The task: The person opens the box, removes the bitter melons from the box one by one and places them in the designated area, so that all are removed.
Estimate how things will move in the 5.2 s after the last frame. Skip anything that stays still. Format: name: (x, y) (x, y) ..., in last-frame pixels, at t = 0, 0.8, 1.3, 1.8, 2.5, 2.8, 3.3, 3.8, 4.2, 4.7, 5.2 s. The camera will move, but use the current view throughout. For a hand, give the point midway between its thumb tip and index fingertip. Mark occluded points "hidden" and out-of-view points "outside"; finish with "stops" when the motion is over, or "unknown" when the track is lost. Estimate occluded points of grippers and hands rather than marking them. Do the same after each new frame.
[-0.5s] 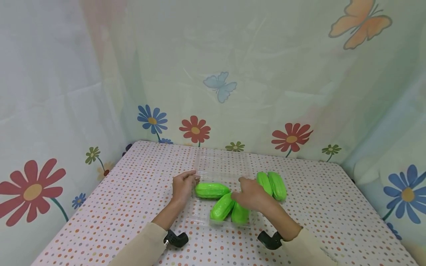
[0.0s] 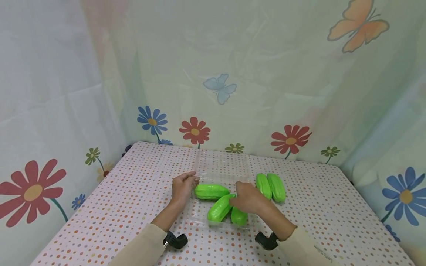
green bitter melon: (239, 213) hidden hidden (232, 197) (235, 196) (236, 194) (239, 189) (245, 185) (250, 181) (257, 179) (266, 177)
green bitter melon: (220, 208) (214, 207) stops
right hand: (243, 198) (242, 205) (241, 201) (241, 193) (242, 190) (243, 191) (246, 186) (251, 181) (255, 178) (264, 173) (276, 172)

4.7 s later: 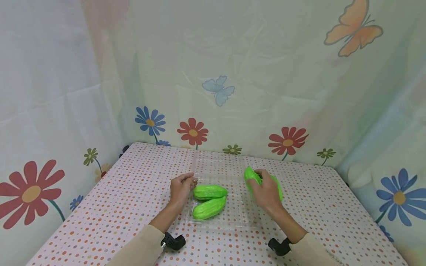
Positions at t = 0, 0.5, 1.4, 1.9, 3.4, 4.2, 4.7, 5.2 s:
green bitter melon: (254, 180) (264, 178) (282, 178) (288, 178) (285, 183) (285, 183) (286, 183) (287, 188)
right hand: (262, 174) (273, 173) (290, 172) (297, 173) (294, 178) (297, 178) (298, 177) (298, 174)

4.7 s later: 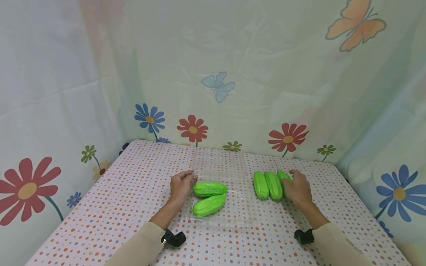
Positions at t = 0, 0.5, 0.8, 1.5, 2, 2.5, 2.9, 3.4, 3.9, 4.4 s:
right hand: (298, 174) (298, 171) (294, 170) (268, 171) (253, 177) (241, 190) (237, 195) (229, 201) (227, 203) (225, 200)

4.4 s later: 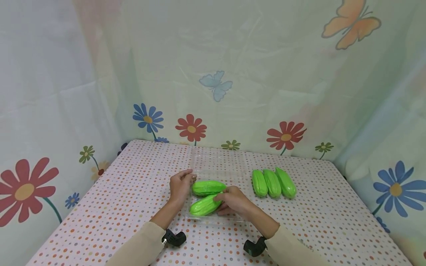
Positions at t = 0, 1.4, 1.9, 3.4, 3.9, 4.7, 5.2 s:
green bitter melon: (206, 205) (201, 202) (197, 198) (214, 188) (228, 181) (251, 173) (267, 168)
right hand: (224, 199) (207, 196) (202, 190) (216, 176) (231, 169) (255, 160) (273, 155)

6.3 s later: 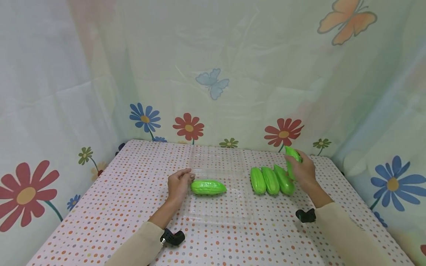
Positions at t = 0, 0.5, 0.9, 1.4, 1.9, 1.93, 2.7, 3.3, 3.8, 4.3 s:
green bitter melon: (293, 161) (296, 164) (295, 170) (293, 173) (293, 180) stops
right hand: (301, 151) (304, 159) (304, 166) (303, 169) (304, 172) (304, 172) (304, 166) (294, 160) (281, 155) (263, 157)

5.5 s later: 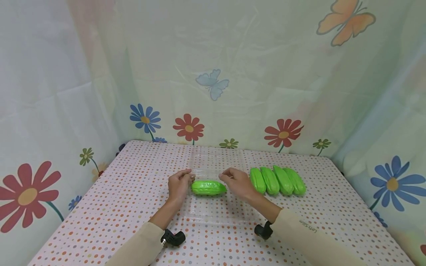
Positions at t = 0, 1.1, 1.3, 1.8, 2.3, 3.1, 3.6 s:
green bitter melon: (208, 188) (208, 189) (208, 190) (208, 189) (205, 182) (200, 181) (199, 183)
right hand: (229, 176) (219, 191) (220, 192) (220, 188) (217, 180) (206, 179) (203, 180)

